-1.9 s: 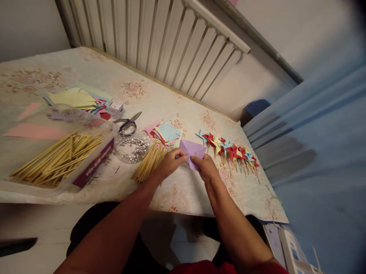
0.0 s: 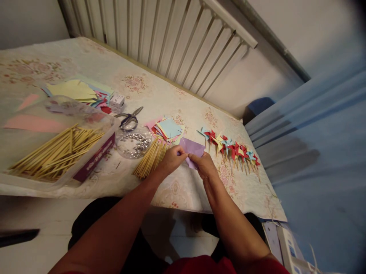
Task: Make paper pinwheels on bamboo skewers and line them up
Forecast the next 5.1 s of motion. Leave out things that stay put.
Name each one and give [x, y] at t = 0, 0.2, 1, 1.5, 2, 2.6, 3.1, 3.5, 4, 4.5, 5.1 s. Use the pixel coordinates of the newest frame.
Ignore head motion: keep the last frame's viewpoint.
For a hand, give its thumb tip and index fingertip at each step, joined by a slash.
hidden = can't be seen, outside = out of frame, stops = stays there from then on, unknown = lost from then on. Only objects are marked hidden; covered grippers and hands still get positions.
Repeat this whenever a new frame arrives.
purple paper pinwheel: [192, 151] [192, 150] [189, 147] [184, 148] [187, 152] [188, 155] [194, 150] [195, 150] [195, 148] stops
left hand: [187, 154]/[183, 156] [187, 154]/[183, 157] [187, 152]/[186, 151] [184, 151]/[183, 151] [189, 151]/[189, 150] [189, 156]/[189, 153] [189, 155]/[188, 151] [186, 159]/[194, 156] [191, 156]/[189, 158] [189, 154]/[186, 156] [189, 154]/[185, 157]
right hand: [188, 154]/[189, 152] [188, 154]/[189, 152] [189, 150]/[190, 148] [184, 151]/[185, 148] [195, 149]/[194, 152] [189, 156]/[188, 154] [195, 151]/[195, 149] [196, 151]/[196, 148] [194, 152]/[194, 150] [191, 153]/[191, 151] [191, 153]/[191, 152]

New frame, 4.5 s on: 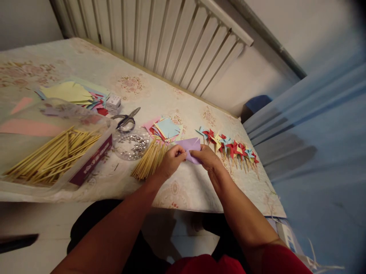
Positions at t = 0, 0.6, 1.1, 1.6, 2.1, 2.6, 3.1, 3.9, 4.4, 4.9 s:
left hand: [187, 154]/[184, 156] [187, 154]/[183, 157] [185, 154]/[182, 157] [184, 155]/[181, 157] [181, 145]/[180, 148] [185, 152]/[183, 148] [183, 151]/[184, 151] [183, 151]/[183, 154] [181, 151]/[181, 152] [183, 152]/[180, 155]
right hand: [190, 153]/[190, 151] [189, 153]/[189, 152] [188, 154]/[190, 153] [188, 155]/[188, 153] [188, 152]/[189, 150] [187, 148]/[190, 147] [183, 150]/[185, 150] [183, 151]/[184, 149] [194, 159]/[195, 154] [188, 159]/[186, 159]

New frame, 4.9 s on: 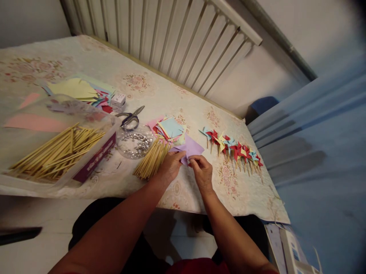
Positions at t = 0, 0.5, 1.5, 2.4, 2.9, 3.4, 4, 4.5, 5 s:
purple paper pinwheel: [189, 149] [190, 149] [192, 151] [195, 155] [196, 161] stops
left hand: [187, 152]/[183, 156] [189, 153]/[189, 153] [191, 155]/[190, 151] [194, 158]/[194, 155] [197, 165]/[196, 162] [195, 168]/[196, 164] [193, 165]/[192, 164] [194, 164]/[195, 161] [194, 165]/[193, 164]
right hand: [191, 160]/[190, 159] [191, 155]/[191, 160] [192, 155]/[192, 161] [206, 151]/[206, 152] [197, 162]/[195, 159] [195, 166]/[195, 165] [195, 163]/[195, 162] [207, 169]/[206, 164] [204, 168]/[204, 167]

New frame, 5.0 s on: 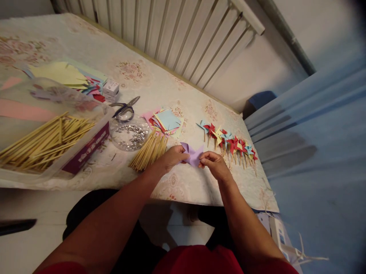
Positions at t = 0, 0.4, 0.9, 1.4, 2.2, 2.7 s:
right hand: [200, 160]/[201, 159] [197, 158]/[197, 158] [195, 157]/[196, 158] [192, 157]/[196, 159] stops

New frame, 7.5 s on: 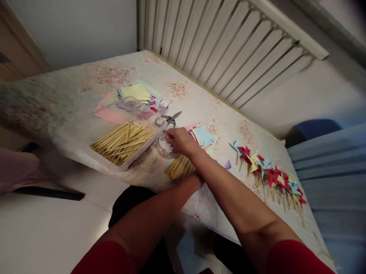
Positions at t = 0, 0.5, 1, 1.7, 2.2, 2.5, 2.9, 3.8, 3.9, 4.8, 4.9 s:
small silver thumbtack: hidden [234, 170] [226, 173] [223, 173] [222, 174] [222, 174] [222, 174] [223, 175] [224, 175] [221, 174] [222, 173]
right hand: [172, 140]/[168, 143] [237, 169]/[237, 168] [230, 174]/[227, 175] [225, 173]/[224, 175] [226, 175]/[222, 174] [226, 175]/[223, 174] [226, 176]/[224, 176] stops

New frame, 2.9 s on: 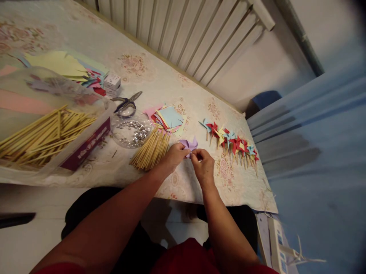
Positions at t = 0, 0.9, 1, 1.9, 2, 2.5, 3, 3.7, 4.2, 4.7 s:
left hand: [193, 151]/[189, 152] [190, 151]/[188, 154] [189, 152]/[189, 154] [186, 152]/[189, 153] [186, 151]/[189, 153] [186, 151]/[188, 153] [185, 151]/[188, 153] [185, 151]/[187, 152] [186, 150]/[187, 152] [188, 151]/[189, 149]

